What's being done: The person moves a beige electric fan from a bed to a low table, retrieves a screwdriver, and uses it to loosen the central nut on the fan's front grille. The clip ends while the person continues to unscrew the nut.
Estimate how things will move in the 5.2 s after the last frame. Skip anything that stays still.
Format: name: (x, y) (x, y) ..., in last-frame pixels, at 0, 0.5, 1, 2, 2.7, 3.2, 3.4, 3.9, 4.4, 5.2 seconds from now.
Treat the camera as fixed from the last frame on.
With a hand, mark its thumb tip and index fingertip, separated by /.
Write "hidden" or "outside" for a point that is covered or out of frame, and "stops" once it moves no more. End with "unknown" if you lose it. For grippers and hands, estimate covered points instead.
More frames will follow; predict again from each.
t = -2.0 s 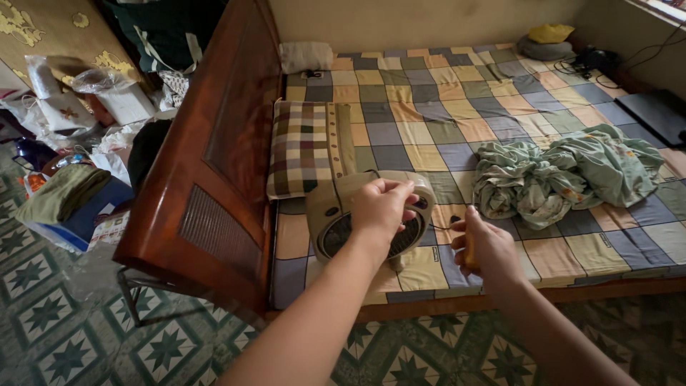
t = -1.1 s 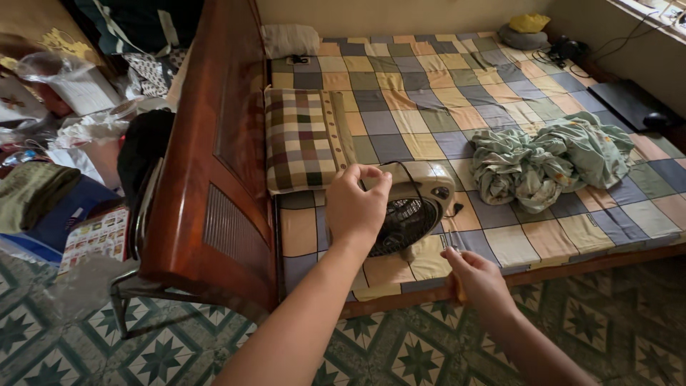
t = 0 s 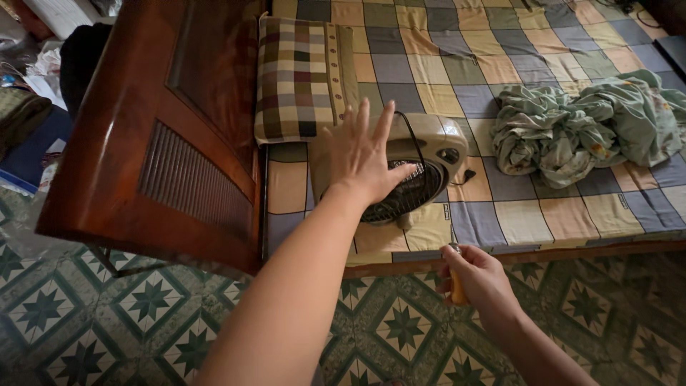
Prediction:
yellow-handled screwdriver: (457, 279) (444, 262) (435, 282) (404, 274) (387, 274) (383, 268) (384, 268) (390, 271) (400, 294) (433, 271)
round black fan cap: (402, 217) (402, 217) (402, 217) (402, 217) (395, 212) (390, 217) (390, 219) (395, 222) (395, 240) (440, 232)
left hand: (413, 173)/(387, 100) (398, 175)/(378, 123) (395, 178)/(380, 122) (401, 176)/(390, 132) (402, 178)/(388, 132) (399, 179)/(392, 132) (400, 180)/(392, 132) (402, 180)/(393, 133) (400, 176)/(389, 132) (394, 158)/(377, 120)
right hand: (447, 245)/(441, 258) (437, 231)/(430, 241) (430, 249)/(424, 261) (410, 240)/(392, 249) (403, 222)/(399, 228) (402, 215)/(390, 223) (402, 218)/(395, 217) (395, 223)/(394, 232) (407, 241)/(402, 244) (464, 239)/(446, 240)

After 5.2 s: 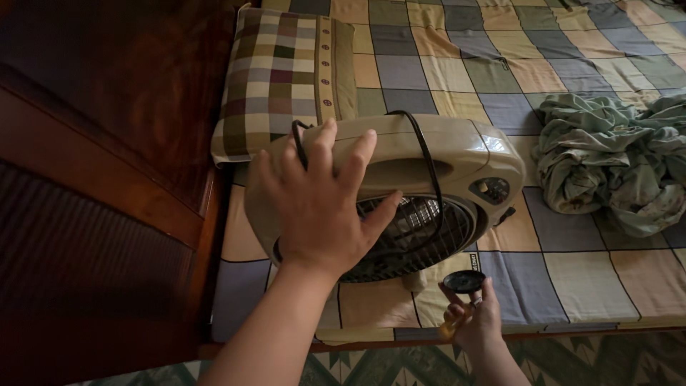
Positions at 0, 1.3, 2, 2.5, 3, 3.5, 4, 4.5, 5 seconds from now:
yellow-handled screwdriver: (452, 324) (468, 305) (484, 367) (442, 344) (433, 313) (417, 279) (417, 272) (412, 270) (408, 267)
left hand: (396, 191)/(365, 133) (398, 182)/(370, 128) (383, 191)/(376, 122) (364, 195)/(390, 123) (350, 188)/(385, 106) (330, 162)/(383, 89) (332, 157)/(384, 90) (338, 165)/(383, 98) (327, 162)/(383, 94)
right hand: (489, 280)/(464, 280) (509, 267)/(492, 276) (503, 328)/(491, 319) (434, 311)/(448, 294) (424, 279)/(425, 275) (417, 274)/(411, 283) (415, 271)/(414, 281) (413, 266)/(417, 270) (413, 272)/(409, 279)

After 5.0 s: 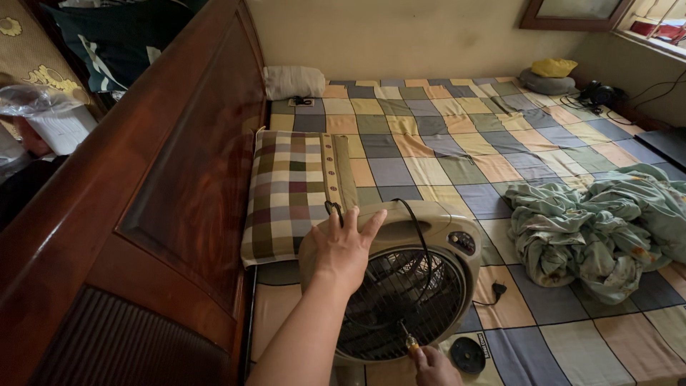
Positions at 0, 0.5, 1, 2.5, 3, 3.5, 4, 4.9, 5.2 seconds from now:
left hand: (343, 259)/(381, 207) (346, 256)/(381, 207) (341, 257)/(379, 207) (337, 254)/(378, 210) (335, 254)/(379, 209) (339, 256)/(378, 209) (336, 259)/(380, 210) (329, 254)/(375, 206) (331, 253)/(374, 209)
right hand: (418, 348)/(415, 357) (414, 349)/(412, 362) (410, 349)/(420, 347) (410, 360)/(422, 358) (412, 359)/(423, 358) (413, 356)/(424, 353) (413, 351)/(425, 353) (408, 357)/(420, 353) (408, 365)/(422, 358)

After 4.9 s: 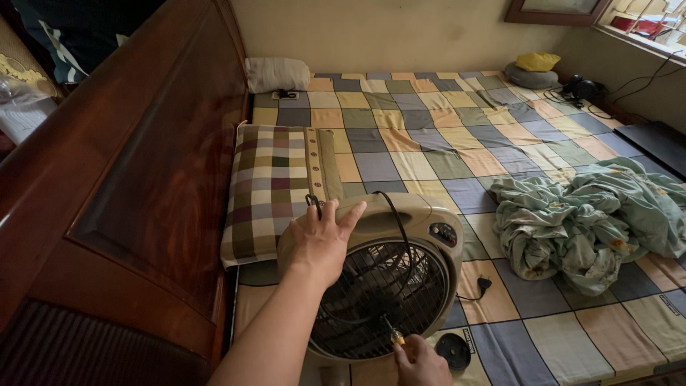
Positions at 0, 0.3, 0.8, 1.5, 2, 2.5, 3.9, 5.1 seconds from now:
right hand: (397, 347)/(408, 342) (397, 354)/(410, 347) (399, 358)/(410, 350) (402, 345)/(411, 341) (407, 344)/(408, 355) (400, 350)/(413, 357) (404, 348)/(414, 344) (414, 344)/(412, 337)

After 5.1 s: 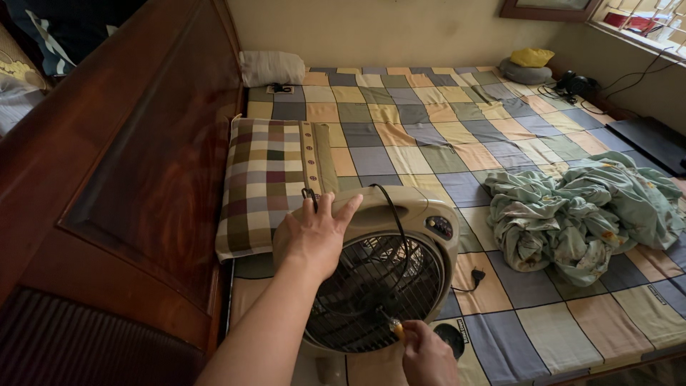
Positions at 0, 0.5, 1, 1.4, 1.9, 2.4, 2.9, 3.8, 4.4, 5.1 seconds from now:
beige electric box fan: (367, 271) (358, 258) stops
yellow-handled screwdriver: (398, 328) (388, 314) (389, 319) (388, 317) (388, 319) (390, 319) (384, 313) (388, 317) stops
left hand: (315, 240)/(357, 193) (301, 225)/(345, 180) (297, 225)/(347, 181) (302, 226)/(347, 182) (301, 231)/(348, 183) stops
right hand: (409, 333)/(407, 326) (393, 317)/(396, 308) (390, 331)/(393, 311) (391, 331)/(395, 309) (388, 322)/(394, 314) (384, 332)/(390, 304) (384, 315)/(390, 304) (397, 310)/(397, 307) (382, 335)/(393, 312) (396, 320)/(398, 321)

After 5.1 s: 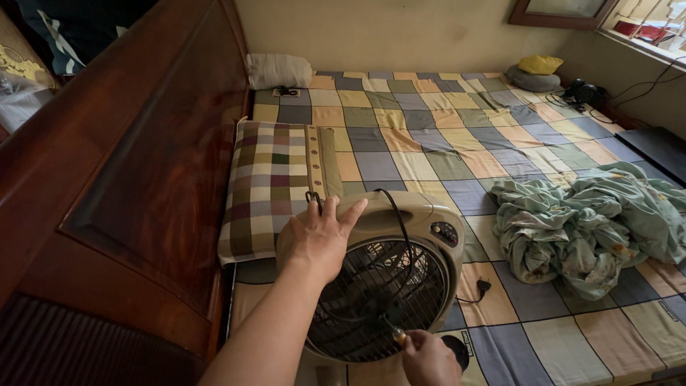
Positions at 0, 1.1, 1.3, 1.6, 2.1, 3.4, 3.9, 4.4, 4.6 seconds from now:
right hand: (407, 341)/(408, 342) (393, 345)/(405, 336) (394, 341)/(406, 335) (406, 338)/(406, 345) (394, 341)/(403, 343) (402, 346)/(403, 339) (393, 352)/(400, 339) (395, 354)/(402, 339) (396, 337)/(403, 346)

